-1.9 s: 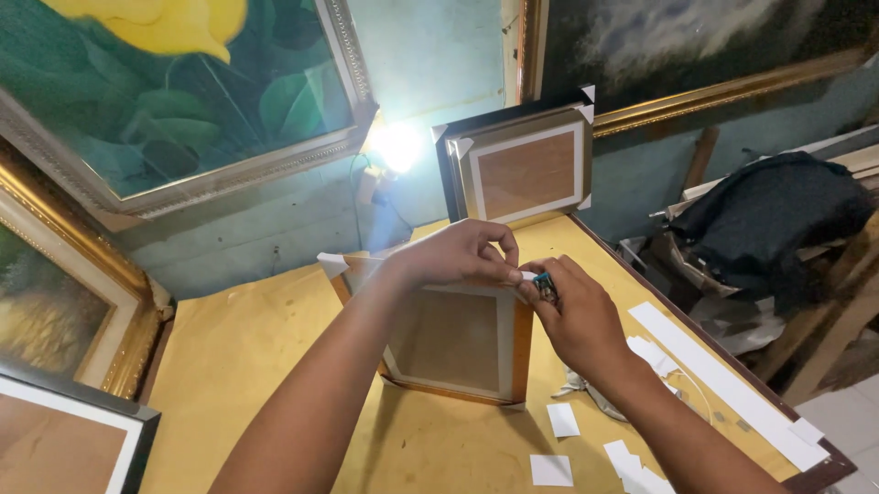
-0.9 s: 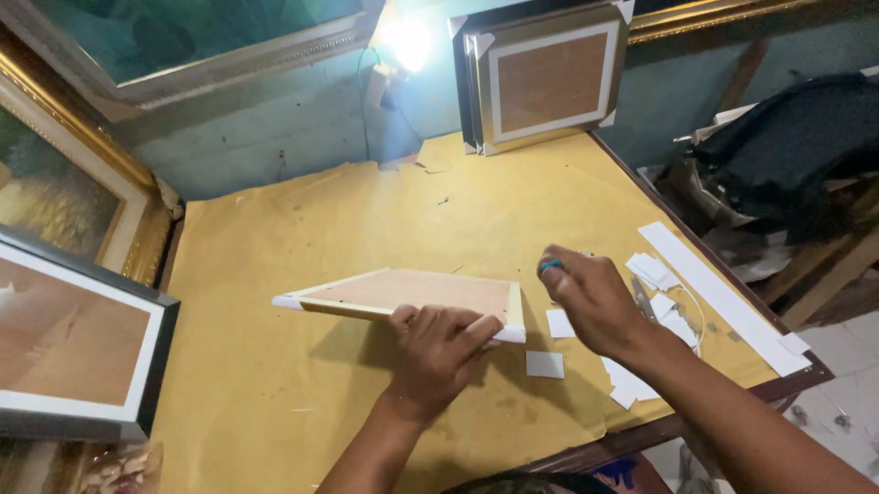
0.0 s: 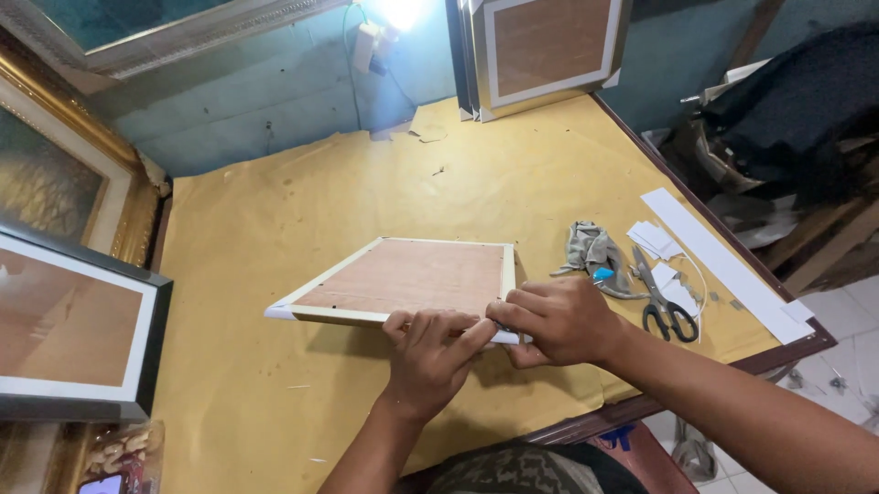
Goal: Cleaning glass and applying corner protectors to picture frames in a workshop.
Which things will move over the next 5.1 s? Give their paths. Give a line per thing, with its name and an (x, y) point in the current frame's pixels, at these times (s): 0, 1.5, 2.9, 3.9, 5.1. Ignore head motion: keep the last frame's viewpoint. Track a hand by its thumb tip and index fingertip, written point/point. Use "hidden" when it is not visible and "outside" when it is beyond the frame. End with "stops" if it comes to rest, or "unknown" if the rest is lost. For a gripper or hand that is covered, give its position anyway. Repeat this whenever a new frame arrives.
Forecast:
gold picture frame with white corners: (405, 284) (411, 235) (428, 282) (436, 284) (449, 263)
metal stapler with blue ends: (566, 305) (594, 326) stops
grey cleaning cloth: (595, 257) (604, 231) (464, 227) (422, 343) (511, 232)
left hand: (474, 329)/(490, 327) (315, 189)/(323, 215) (343, 277)/(362, 270) (346, 291)/(354, 279) (369, 259)/(375, 248)
right hand: (501, 341)/(492, 311) (606, 209)/(605, 198) (461, 218)/(468, 218) (426, 346)/(414, 335) (509, 229)/(512, 221)

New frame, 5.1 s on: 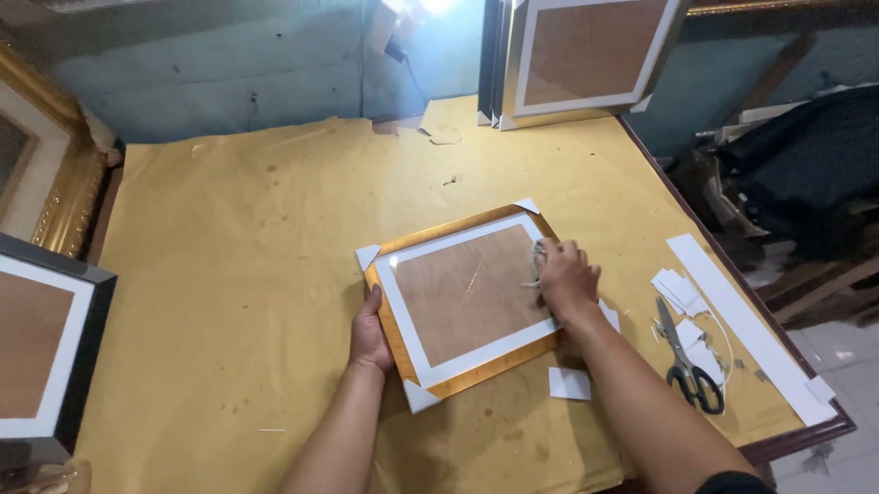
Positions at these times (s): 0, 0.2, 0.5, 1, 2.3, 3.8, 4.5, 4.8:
grey cleaning cloth: (541, 263) (490, 304) (507, 242) (500, 259) (560, 296) (507, 254) (538, 250) (453, 278)
right hand: (538, 259)/(540, 249) (441, 275)/(444, 269) (495, 224)/(498, 219) (456, 233)/(459, 235) (550, 299)/(555, 295) (476, 236)/(475, 231) (493, 222)/(498, 221) (379, 280)/(387, 281)

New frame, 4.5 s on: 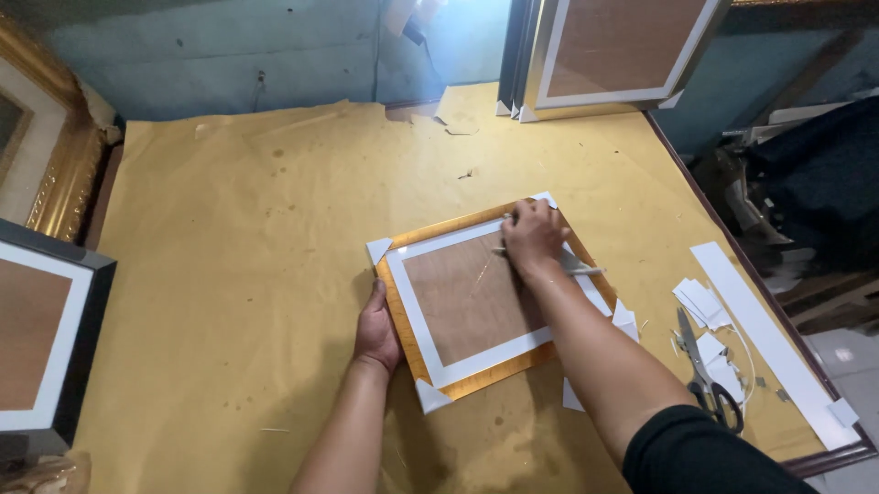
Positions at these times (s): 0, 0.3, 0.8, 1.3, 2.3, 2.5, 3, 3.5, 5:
grey cleaning cloth: (556, 254) (468, 282) (575, 295) (608, 304) (600, 296) (513, 325) (556, 265) (580, 246) (504, 349)
right hand: (510, 222)/(515, 221) (390, 281)/(398, 282) (569, 284)/(574, 283) (562, 293)/(560, 286) (561, 268)/(565, 258) (447, 314)/(447, 309) (509, 221)/(516, 229) (530, 218)/(528, 210) (427, 379)/(421, 346)

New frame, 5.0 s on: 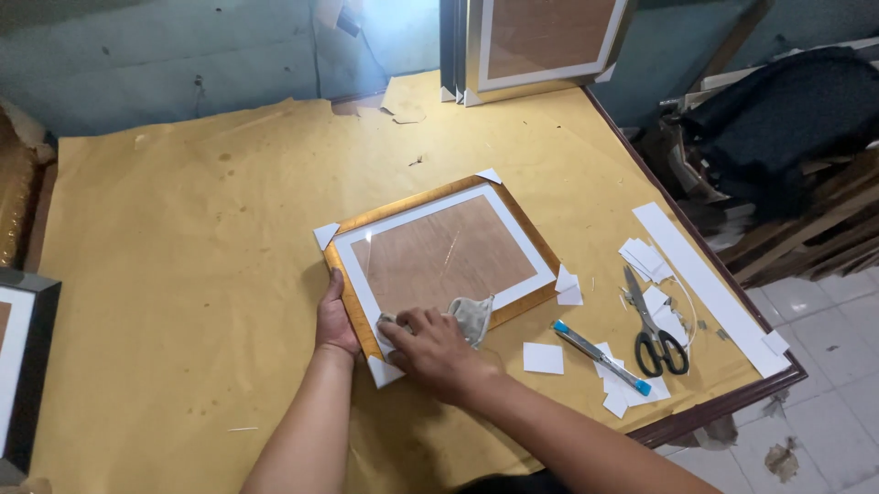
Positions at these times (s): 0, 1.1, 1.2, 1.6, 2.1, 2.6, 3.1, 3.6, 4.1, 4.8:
grey cleaning cloth: (463, 320) (501, 320) (539, 287) (455, 293) (428, 260) (405, 235) (538, 255) (541, 266) (549, 266) (435, 278)
right hand: (392, 356)/(383, 325) (441, 339)/(418, 320) (495, 292)/(480, 277) (387, 310)/(373, 292) (359, 278)/(341, 265) (333, 248)/(338, 244) (489, 232)/(487, 226) (485, 245)/(484, 241) (516, 265)/(514, 241) (366, 336)/(357, 297)

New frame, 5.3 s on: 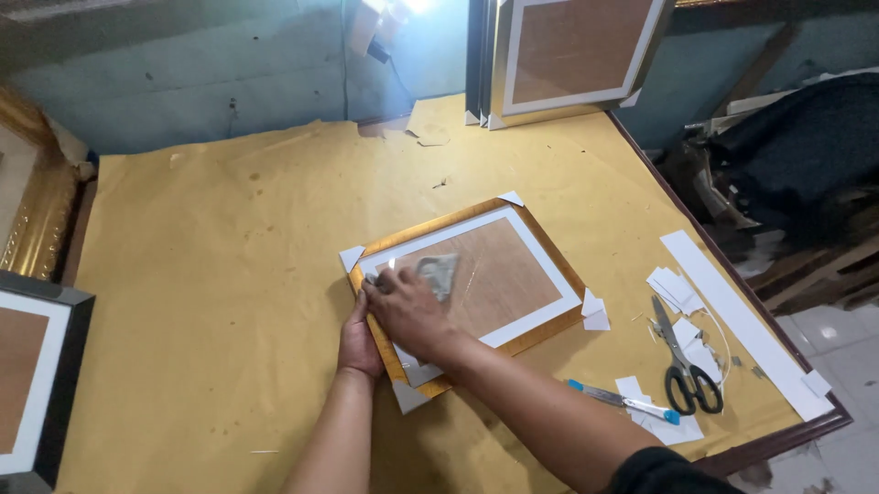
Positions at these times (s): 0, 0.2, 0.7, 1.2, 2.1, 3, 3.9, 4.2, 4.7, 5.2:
grey cleaning cloth: (433, 276) (511, 229) (444, 288) (488, 302) (587, 279) (560, 327) (492, 327) (548, 266) (521, 253) (478, 260)
left hand: (365, 280)/(385, 274) (370, 282)/(389, 274) (357, 276)/(394, 264) (354, 279)/(382, 266) (377, 285)/(375, 268) (370, 285)/(371, 268) (353, 280)/(375, 265) (341, 281)/(379, 267) (358, 279)/(386, 265) (363, 279)/(389, 265)
right hand: (420, 256)/(424, 244) (458, 227)/(465, 226) (366, 307)/(374, 304) (413, 311)/(419, 303) (535, 253)/(541, 239) (501, 341)/(492, 334) (414, 327)/(411, 315) (486, 229)/(483, 231) (469, 230)/(459, 222) (405, 244)/(403, 238)

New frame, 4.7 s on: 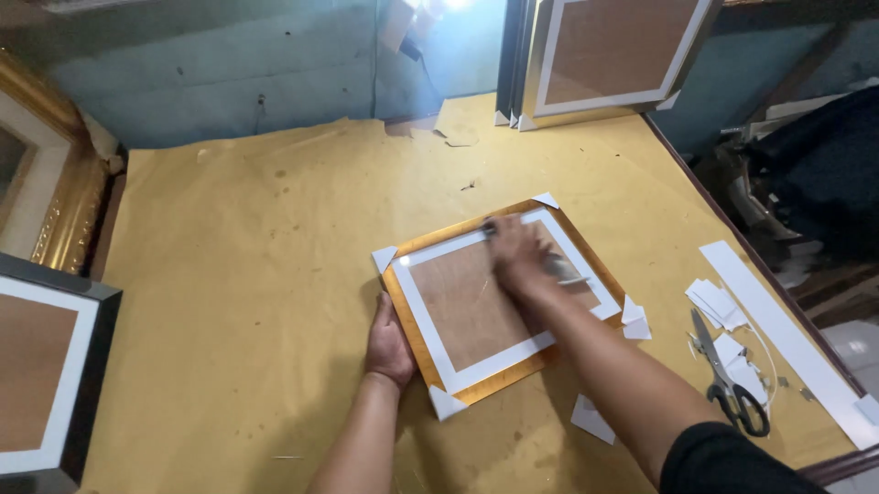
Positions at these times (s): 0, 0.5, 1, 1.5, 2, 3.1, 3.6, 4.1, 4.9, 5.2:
grey cleaning cloth: (552, 263) (507, 270) (535, 315) (542, 355) (531, 367) (560, 377) (532, 381) (536, 374) (595, 344) (537, 383)
left hand: (387, 288)/(415, 273) (391, 287)/(417, 273) (391, 290)/(413, 276) (400, 291)/(407, 276) (398, 296)/(396, 278) (395, 297)/(396, 282) (395, 296)/(395, 280) (391, 295)/(400, 284) (394, 291)/(392, 274) (390, 294)/(389, 277)
right hand: (498, 238)/(488, 230) (433, 251)/(431, 245) (453, 317)/(445, 286) (455, 354)/(457, 337) (446, 382)/(441, 361) (481, 373)/(471, 366) (449, 392)/(439, 372) (464, 399)/(448, 382) (596, 329)/(591, 317) (462, 370)/(453, 354)

